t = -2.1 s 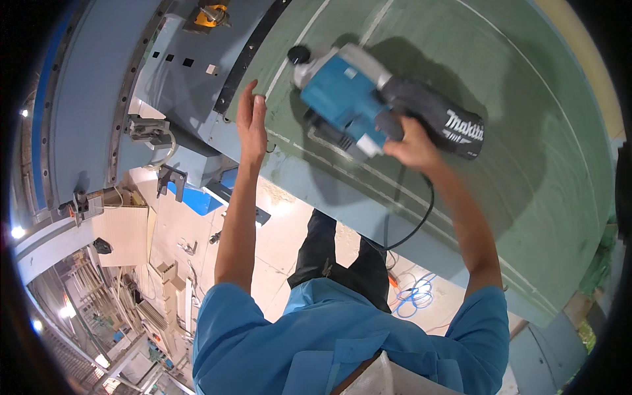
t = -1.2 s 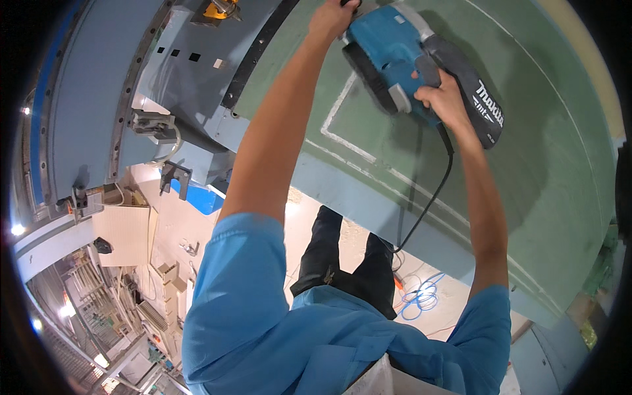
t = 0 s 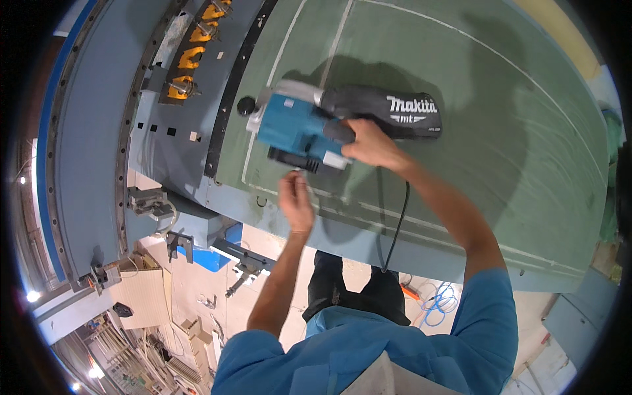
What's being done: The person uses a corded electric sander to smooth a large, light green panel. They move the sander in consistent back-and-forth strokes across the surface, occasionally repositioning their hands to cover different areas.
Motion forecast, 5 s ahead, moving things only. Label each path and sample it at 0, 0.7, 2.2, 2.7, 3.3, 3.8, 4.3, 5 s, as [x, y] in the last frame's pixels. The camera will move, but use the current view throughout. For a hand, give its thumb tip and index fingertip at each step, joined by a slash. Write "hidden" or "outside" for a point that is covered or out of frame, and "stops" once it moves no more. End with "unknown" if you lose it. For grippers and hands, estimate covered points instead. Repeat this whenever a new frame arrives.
blue Makita corded belt sander with black dust bag: [306, 126] [354, 2] [306, 138] [296, 204] [312, 77] [347, 6] outside [330, 33]
left hand: [302, 178]/[294, 174] [352, 177]/[347, 171] [350, 251]/[347, 245] [365, 256]/[364, 251] [348, 175]/[342, 170] [346, 181]/[340, 173] stops
right hand: [346, 149]/[338, 130] [358, 9]/[360, 6] [346, 162]/[337, 151] [339, 214]/[328, 196] [344, 100]/[339, 88] [354, 12]/[354, 8] outside [368, 47]/[358, 41]

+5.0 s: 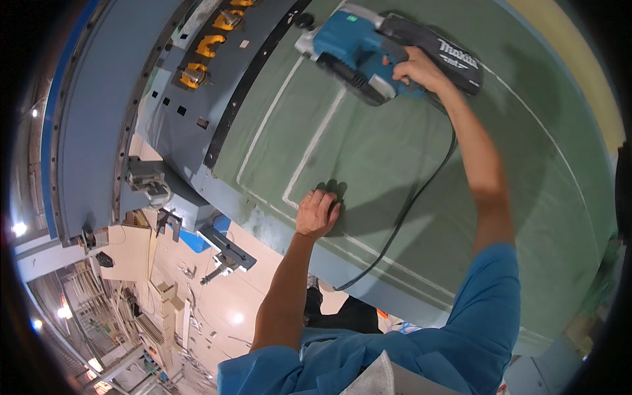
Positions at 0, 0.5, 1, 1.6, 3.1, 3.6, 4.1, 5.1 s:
blue Makita corded belt sander with black dust bag: [360, 49] [370, 39] [426, 24] [412, 33] [292, 132] [373, 55] [307, 79] [314, 29]
left hand: [337, 205]/[334, 197] [335, 204]/[330, 197] [338, 206]/[333, 198] [339, 200]/[335, 195] [249, 183]/[243, 171] [289, 180]/[283, 177] [284, 179]/[278, 176] [291, 142]/[284, 139]
right hand: [397, 74]/[389, 65] [398, 65]/[392, 53] [429, 23]/[431, 24] [421, 41]/[418, 34] [313, 166]/[319, 148] [369, 81]/[378, 73] [321, 114]/[327, 93] [328, 52]/[335, 38]

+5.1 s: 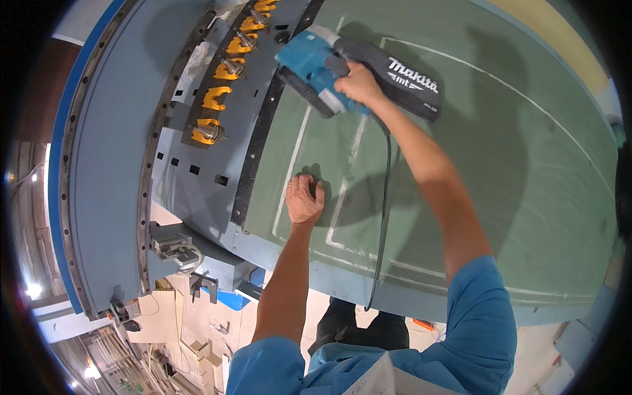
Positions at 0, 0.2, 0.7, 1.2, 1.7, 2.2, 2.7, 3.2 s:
blue Makita corded belt sander with black dust bag: [319, 67] [334, 45] [358, 20] [333, 30] [317, 67] [300, 148] [289, 128] [320, 54]
left hand: [319, 184]/[311, 182] [320, 185]/[311, 182] [322, 188]/[314, 183] [322, 186]/[315, 183] [323, 184]/[314, 180] [331, 235]/[328, 231] [307, 205]/[302, 204] [312, 204]/[304, 203]
right hand: [338, 88]/[339, 72] [347, 65]/[352, 51] [359, 37]/[364, 31] [346, 48]/[346, 41] [338, 85]/[336, 76] [336, 173]/[332, 159] [323, 149]/[320, 133] [334, 71]/[335, 63]

